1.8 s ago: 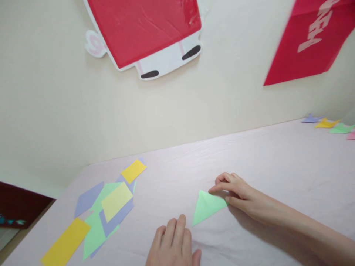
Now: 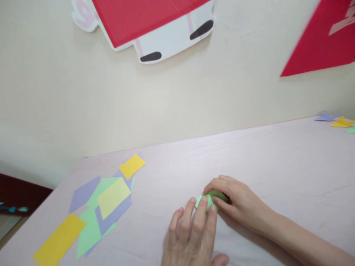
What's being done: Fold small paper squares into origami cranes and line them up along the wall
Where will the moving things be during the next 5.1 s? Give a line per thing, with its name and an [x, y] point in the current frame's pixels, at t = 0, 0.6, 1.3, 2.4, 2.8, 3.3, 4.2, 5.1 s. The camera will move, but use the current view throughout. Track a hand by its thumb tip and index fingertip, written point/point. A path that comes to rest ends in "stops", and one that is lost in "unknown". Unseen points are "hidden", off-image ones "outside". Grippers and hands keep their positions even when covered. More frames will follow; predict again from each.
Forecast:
light green origami paper: [210, 200] [209, 204] [209, 203] [209, 203] [209, 203] [209, 202] [211, 201] [213, 210]
left hand: [215, 239]/[214, 211] [208, 239]/[215, 214] [221, 245]/[211, 213] [224, 245]/[213, 214] [226, 239]/[214, 214] [223, 239]/[208, 223] [213, 239]/[210, 217] [198, 218]/[206, 221]
right hand: [212, 198]/[206, 200] [211, 197]/[207, 199] [210, 195]/[208, 199] [210, 194]/[209, 197] [212, 201]/[208, 198] [226, 206]/[209, 198] [224, 204]/[209, 188] [235, 245]/[217, 225]

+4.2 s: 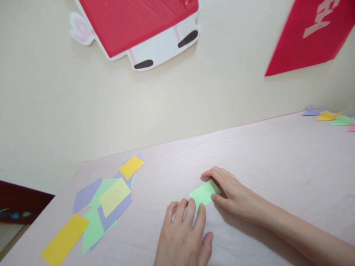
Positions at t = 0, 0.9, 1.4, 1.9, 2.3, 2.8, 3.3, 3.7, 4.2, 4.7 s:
light green origami paper: [205, 194] [206, 201] [215, 222] [215, 208] stops
left hand: [207, 228]/[204, 208] [193, 209]/[200, 212] [206, 227]/[217, 223] [226, 262]/[221, 226] [218, 244]/[217, 222] [216, 240]/[216, 221] [228, 246]/[219, 221] [219, 241]/[219, 220] [223, 243]/[219, 219] outside/[218, 224]
right hand: [217, 195]/[203, 182] [226, 230]/[209, 214] [224, 219]/[226, 232] [217, 206]/[208, 203] [211, 202]/[210, 207] [210, 200]/[209, 206] [215, 207]/[207, 202] [218, 197]/[210, 197] [218, 196]/[211, 201] [217, 208]/[210, 205]

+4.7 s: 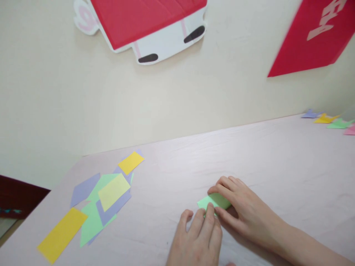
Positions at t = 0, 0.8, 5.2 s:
light green origami paper: [214, 202] [215, 202] [214, 186]
left hand: [242, 260]/[217, 219] [235, 262]/[225, 214] [219, 172]/[208, 159]
right hand: [217, 204]/[210, 201] [239, 207]/[213, 189] [220, 172]/[216, 166]

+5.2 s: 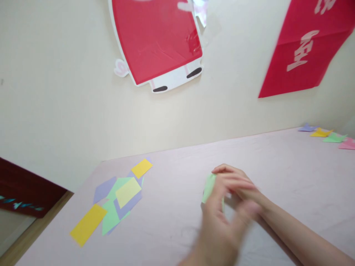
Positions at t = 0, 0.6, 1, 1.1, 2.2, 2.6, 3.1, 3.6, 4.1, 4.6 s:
light green origami paper: [210, 189] [201, 182] [201, 182] [200, 181] [200, 176] [201, 185] [205, 182] [204, 178] [204, 178] [201, 176]
left hand: [213, 177]/[205, 167] [199, 177]/[194, 170] [195, 175]/[191, 169] [193, 173]/[189, 168] [196, 178]/[196, 175] [200, 177]/[198, 174] [202, 182]/[205, 181] [201, 183]/[200, 177] [196, 176]/[190, 167] [198, 178]/[196, 172]
right hand: [216, 178]/[214, 173] [210, 174]/[209, 175] [208, 181]/[203, 178] [208, 181]/[204, 176] [212, 179]/[209, 180] [206, 186]/[206, 188] [206, 182]/[207, 186] [207, 185]/[204, 178] [211, 178]/[211, 176] [209, 180]/[210, 182]

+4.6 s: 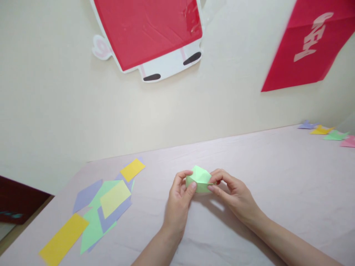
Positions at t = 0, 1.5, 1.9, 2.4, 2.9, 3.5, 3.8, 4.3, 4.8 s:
light green origami paper: [200, 180] [203, 194] [204, 195] [204, 195] [204, 181] [208, 185] [208, 183] [208, 185] [207, 187]
left hand: [196, 183]/[193, 175] [201, 187]/[202, 193] [202, 188]/[203, 195] [199, 186]/[199, 194] [205, 189]/[209, 196] [200, 188]/[203, 192] [200, 188]/[202, 190] [201, 190]/[205, 190] [202, 191]/[207, 192]

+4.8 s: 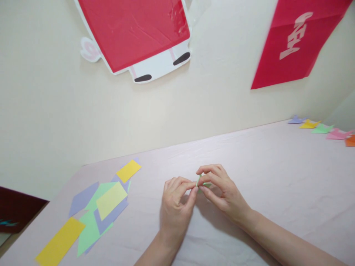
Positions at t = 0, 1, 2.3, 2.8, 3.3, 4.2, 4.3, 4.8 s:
light green origami paper: [200, 183] [199, 194] [201, 184] [201, 184] [201, 188] [201, 195] [201, 195] [200, 200]
left hand: [196, 188]/[201, 189] [197, 183]/[196, 188] [202, 187]/[201, 195] [202, 186]/[199, 198] [198, 192]/[197, 205] [196, 220]/[204, 210] [196, 220]/[204, 212] [196, 223]/[205, 214]
right hand: [202, 184]/[199, 188] [195, 186]/[199, 193] [199, 178]/[205, 185] [200, 177]/[206, 184] [200, 179]/[200, 183] [205, 193]/[203, 198] [204, 194]/[204, 199] [203, 197]/[206, 202]

